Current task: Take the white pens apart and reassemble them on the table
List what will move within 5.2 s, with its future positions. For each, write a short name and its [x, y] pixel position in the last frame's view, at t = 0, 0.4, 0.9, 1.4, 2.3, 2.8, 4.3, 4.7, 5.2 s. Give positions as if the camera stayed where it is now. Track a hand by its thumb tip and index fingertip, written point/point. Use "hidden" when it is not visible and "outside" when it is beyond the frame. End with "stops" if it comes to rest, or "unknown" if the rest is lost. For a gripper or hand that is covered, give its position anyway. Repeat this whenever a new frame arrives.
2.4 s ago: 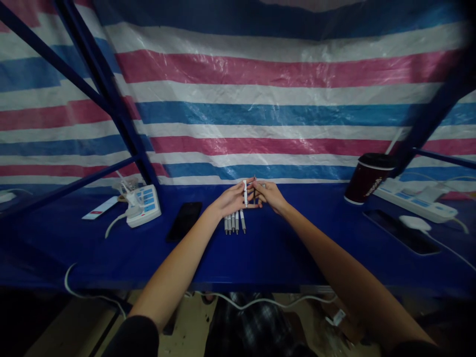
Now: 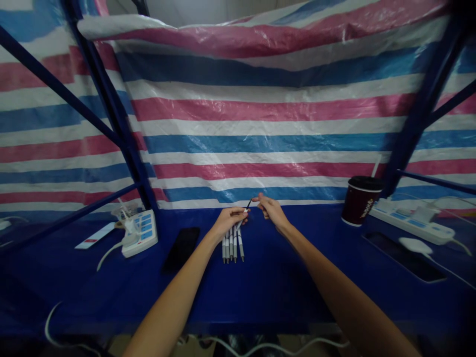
white pen: [243, 215] [239, 211] [239, 210] [247, 213] [246, 216] [246, 218] [238, 206] [215, 231] [217, 246]
left hand: [250, 214]/[250, 211] [243, 213]/[244, 208] [243, 212]/[246, 209] [248, 214]/[250, 221] [248, 217]/[251, 216] [248, 218]/[250, 219] [236, 199]/[229, 186] [217, 235]/[226, 235] [214, 243]/[227, 235]
right hand: [256, 196]/[253, 203] [262, 198]/[261, 200] [259, 205]/[257, 203] [249, 214]/[249, 210] [249, 214]/[251, 217] [249, 217]/[252, 223] [242, 210]/[240, 220] [247, 212]/[249, 222] [245, 228]/[249, 237]

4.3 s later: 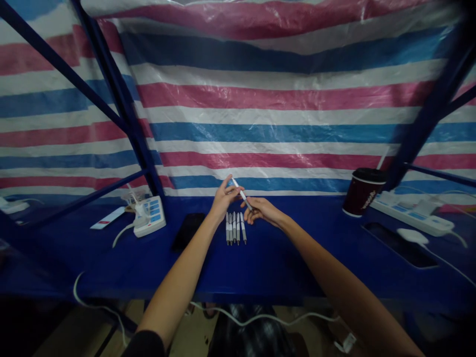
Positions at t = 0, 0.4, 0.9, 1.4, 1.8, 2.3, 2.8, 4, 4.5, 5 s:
white pen: [242, 193] [220, 217] [221, 231] [233, 227] [251, 228] [249, 231] stops
white pen: [243, 228] [243, 228] [243, 228] [243, 228] [243, 228] [265, 229] [274, 233] [253, 209] stops
left hand: [239, 187]/[233, 174] [221, 220]/[229, 220] [218, 228]/[230, 221] [234, 227]/[239, 217] [252, 228]/[255, 219] [248, 228]/[253, 222] [246, 223]/[247, 217] [253, 209]/[254, 210] stops
right hand: [245, 198]/[243, 208] [250, 201]/[251, 210] [247, 215]/[251, 224] [245, 219]/[252, 225] [262, 223]/[267, 227] [263, 222]/[266, 225] [272, 225]/[278, 223] [255, 205]/[258, 212] [255, 204]/[257, 201] [255, 206]/[256, 200]

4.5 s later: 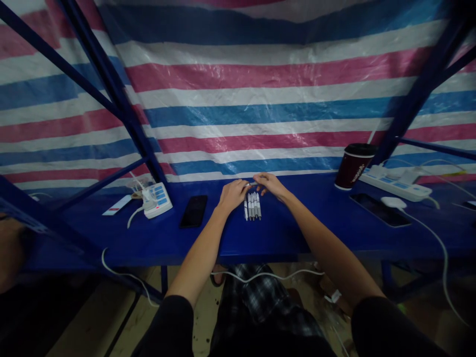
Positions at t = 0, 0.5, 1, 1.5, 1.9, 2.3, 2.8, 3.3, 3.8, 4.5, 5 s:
left hand: [250, 186]/[250, 187] [250, 187]/[250, 187] [249, 187]/[251, 186] [245, 184]/[249, 183] [249, 182]/[251, 184] [250, 182]/[252, 185] [249, 180]/[250, 183] [252, 185]/[253, 177] [247, 180]/[248, 174] [250, 184]/[252, 178] [251, 185]/[250, 179]
right hand: [252, 182]/[254, 180] [252, 184]/[253, 180] [253, 185]/[254, 182] [260, 174]/[262, 168] [263, 166]/[260, 165] [270, 160]/[266, 161] [267, 164]/[266, 166] [268, 162]/[271, 164] [253, 178]/[252, 179] [250, 182]/[254, 183] [250, 182]/[253, 183]

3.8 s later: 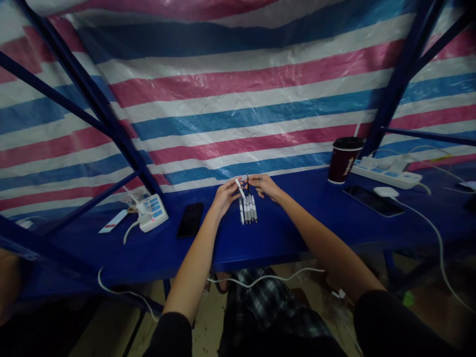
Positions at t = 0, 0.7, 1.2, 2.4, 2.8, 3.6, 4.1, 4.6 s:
left hand: [240, 185]/[241, 178] [244, 188]/[245, 182] [244, 189]/[244, 183] [244, 189]/[244, 184] [244, 189]/[244, 183] [247, 192]/[252, 188] [246, 191]/[249, 188] [244, 189]/[244, 184]
right hand: [246, 182]/[245, 183] [244, 186]/[248, 187] [243, 186]/[246, 187] [243, 186]/[246, 187] [243, 187]/[246, 188] [258, 167]/[262, 168] [246, 183]/[248, 182] [260, 165]/[257, 168]

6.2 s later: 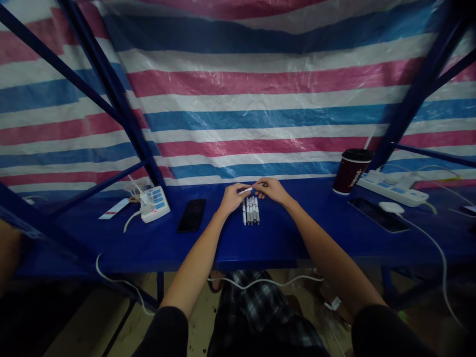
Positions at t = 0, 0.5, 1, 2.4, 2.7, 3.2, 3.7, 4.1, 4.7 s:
white pen: [248, 189] [249, 190] [249, 192] [245, 182] [235, 197] [241, 212] stops
white pen: [257, 210] [257, 210] [257, 210] [257, 210] [257, 210] [260, 209] [269, 204] [256, 190] [250, 189]
left hand: [251, 191]/[252, 188] [251, 192]/[253, 188] [251, 193]/[253, 190] [245, 182]/[237, 165] [239, 196]/[236, 182] [244, 199]/[240, 194] [235, 192]/[234, 187] [254, 193]/[256, 182] [249, 190]/[251, 190]
right hand: [251, 188]/[254, 187] [252, 190]/[254, 190] [253, 191]/[254, 193] [247, 186]/[245, 193] [253, 185]/[260, 195] [258, 207]/[270, 207] [267, 201]/[272, 205] [255, 185]/[257, 193] [253, 187]/[256, 192]

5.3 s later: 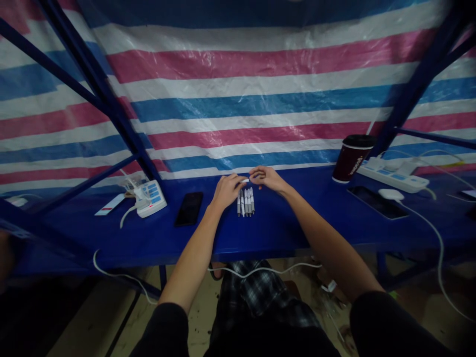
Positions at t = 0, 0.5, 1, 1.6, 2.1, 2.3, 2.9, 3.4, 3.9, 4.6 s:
right hand: [249, 180]/[250, 174] [248, 179]/[250, 182] [251, 182]/[249, 179] [251, 182]/[248, 181] [261, 178]/[257, 175] [263, 173]/[261, 169] [246, 174]/[247, 173] [265, 158]/[268, 160] [246, 178]/[248, 179] [244, 181]/[246, 182]

